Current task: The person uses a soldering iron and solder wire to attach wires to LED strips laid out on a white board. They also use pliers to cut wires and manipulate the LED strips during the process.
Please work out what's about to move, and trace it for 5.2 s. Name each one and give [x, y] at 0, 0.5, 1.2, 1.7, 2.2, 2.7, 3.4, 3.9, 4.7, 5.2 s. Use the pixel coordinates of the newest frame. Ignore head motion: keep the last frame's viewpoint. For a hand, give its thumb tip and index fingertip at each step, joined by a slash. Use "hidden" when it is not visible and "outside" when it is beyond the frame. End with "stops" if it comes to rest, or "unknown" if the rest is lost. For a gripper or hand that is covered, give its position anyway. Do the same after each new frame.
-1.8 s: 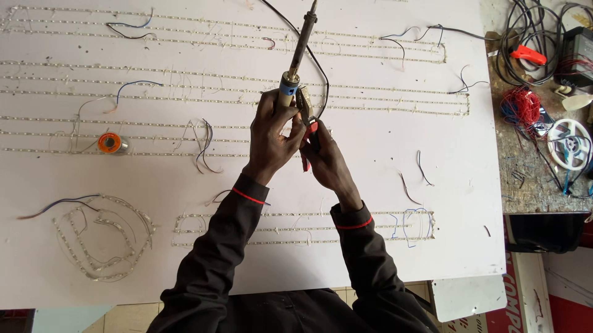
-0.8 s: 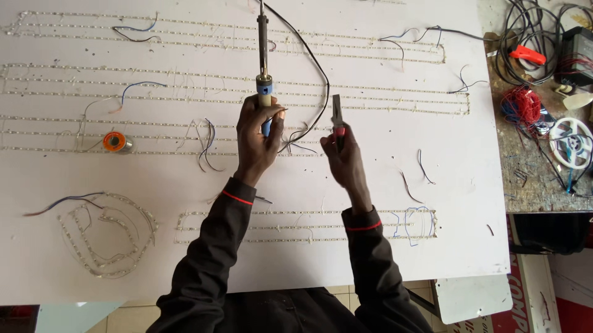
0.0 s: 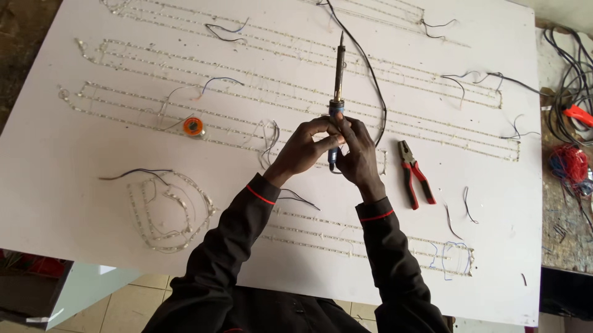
blue-handled soldering iron: [336, 105] [312, 97] [294, 95] [289, 106] [283, 113] stops
short blue and black wire pair: [214, 79] [214, 79] [240, 89] [241, 89] [241, 85] [242, 86] [243, 87] [243, 87] hidden hidden
left hand: [343, 141]/[341, 144] [304, 127]/[302, 132] [238, 89]/[238, 91] [233, 92]/[235, 91] [236, 89]/[238, 87] stops
right hand: [336, 142]/[339, 115] [297, 123]/[300, 103] [298, 105]/[304, 94] [293, 116]/[301, 112] [292, 114]/[295, 118] [287, 112]/[291, 117] [287, 113]/[291, 117] [290, 114]/[292, 118] stops

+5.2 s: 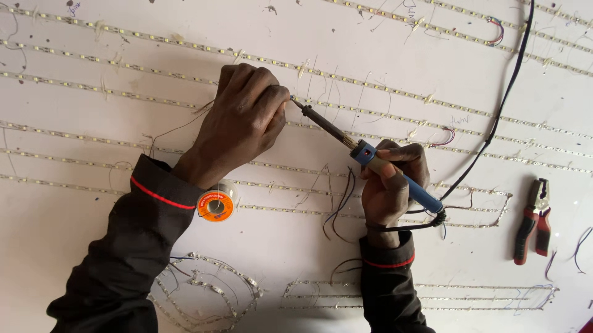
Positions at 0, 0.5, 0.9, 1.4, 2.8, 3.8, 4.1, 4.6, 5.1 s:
blue-handled soldering iron: [363, 152] [364, 151] [368, 151] [370, 150] [371, 150] [439, 186] [455, 270] [425, 301] [437, 322]
orange spool of solder wire: [217, 203] [217, 203] [217, 203] [217, 203] [217, 203] [217, 203] [217, 203] [227, 199] [278, 232]
left hand: [279, 100]/[286, 99] [278, 100]/[286, 99] [277, 100]/[286, 98] [278, 100]/[287, 98] [272, 98]/[275, 102] [259, 99]/[274, 76] [215, 209]/[215, 190] [248, 211]/[230, 185] [277, 241]/[290, 232]
right hand: [387, 166]/[383, 158] [388, 164]/[387, 158] [394, 167]/[390, 157] [397, 164]/[394, 156] [397, 168]/[389, 161] [455, 209]/[442, 200] [475, 294]/[467, 269] [402, 310]/[411, 298] [415, 330]/[422, 322]

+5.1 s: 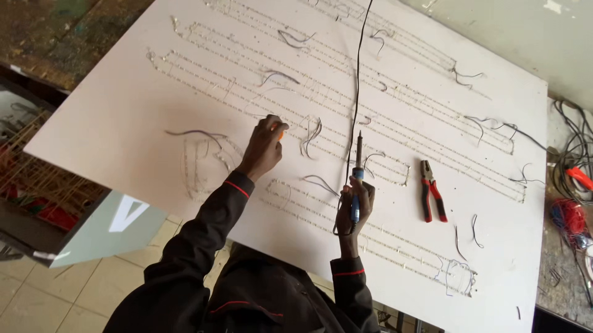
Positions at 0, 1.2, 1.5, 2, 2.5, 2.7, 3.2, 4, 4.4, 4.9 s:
blue-handled soldering iron: [358, 174] [523, 230] [435, 234] [455, 246] [439, 228] [425, 223] [392, 194] [389, 203] [389, 212] [425, 209]
orange spool of solder wire: [279, 133] [282, 164] stops
left hand: [275, 146]/[286, 131] [292, 174]/[290, 159] [294, 172]/[291, 160] [295, 167]/[290, 148] [283, 136]/[286, 118] [285, 136]/[286, 130] [282, 134]/[283, 132] [290, 120]/[290, 123] [300, 145]/[304, 146] [313, 141]/[311, 145]
right hand: [347, 187]/[351, 178] [522, 219]/[511, 226] [454, 227]/[442, 240] [472, 255]/[455, 256] [453, 241]/[443, 235] [437, 231]/[426, 228] [407, 202]/[395, 201] [404, 206]/[388, 211] [404, 212]/[391, 211] [443, 209]/[425, 215]

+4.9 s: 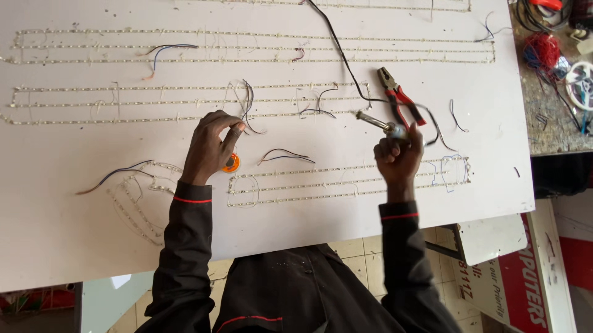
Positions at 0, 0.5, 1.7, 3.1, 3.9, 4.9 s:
blue-handled soldering iron: [395, 130] [490, 67] [465, 65] [427, 98] [408, 97] [364, 81]
red and black pliers: [397, 95] [397, 95] [442, 74] [437, 83] stops
left hand: [242, 124]/[243, 129] [302, 109]/[306, 109] [385, 117]/[387, 112] [345, 74]/[345, 71] [259, 97]/[251, 92] [384, 81]/[391, 85]
right hand: [414, 122]/[397, 138] [494, 63]/[492, 58] [441, 88]/[449, 83] [452, 99]/[431, 95] [430, 90]/[418, 94] [434, 85]/[456, 56]

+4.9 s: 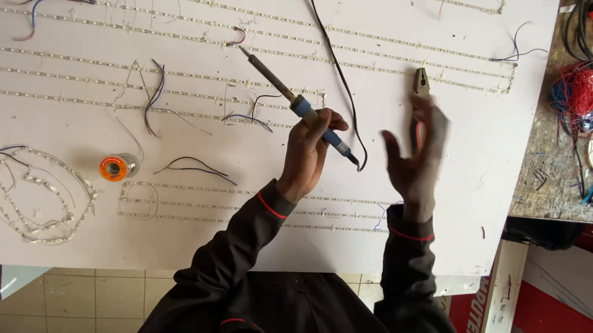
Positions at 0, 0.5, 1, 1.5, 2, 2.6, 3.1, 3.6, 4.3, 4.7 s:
blue-handled soldering iron: [300, 105] [337, 125] [370, 100] [361, 101] [360, 103] [363, 100] [362, 101] [359, 103] [357, 103] [362, 100]
left hand: [324, 113]/[336, 118] [364, 139]/[366, 117] [191, 137]/[200, 123] [139, 139]/[134, 136] [154, 178]/[148, 171] [187, 155]/[194, 156] [190, 177]/[208, 180] [202, 177]/[227, 173] [216, 163]/[228, 163] [299, 147]/[308, 148]
right hand: [384, 137]/[422, 107] [364, 158]/[364, 129] [392, 128]/[383, 105] [388, 125]/[377, 105] [388, 127]/[376, 106] [390, 125]/[379, 103] [390, 124]/[378, 102] [389, 126]/[374, 106] [388, 124]/[372, 105] [392, 125]/[377, 104]

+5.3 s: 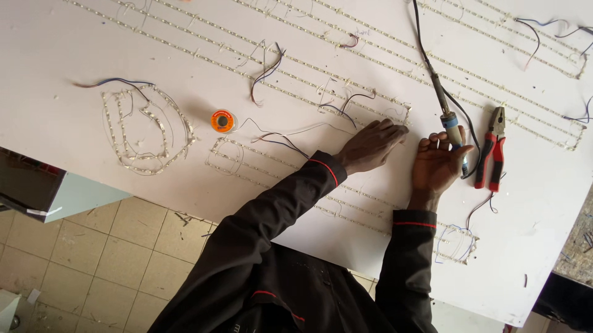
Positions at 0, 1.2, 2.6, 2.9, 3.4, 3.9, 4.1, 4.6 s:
blue-handled soldering iron: [449, 121] [453, 122] [453, 149] stops
left hand: [391, 145]/[401, 145] [393, 130]/[399, 132] [391, 128]/[400, 123] stops
right hand: [472, 149]/[462, 127] [468, 149]/[463, 129] [487, 154]/[468, 152] stops

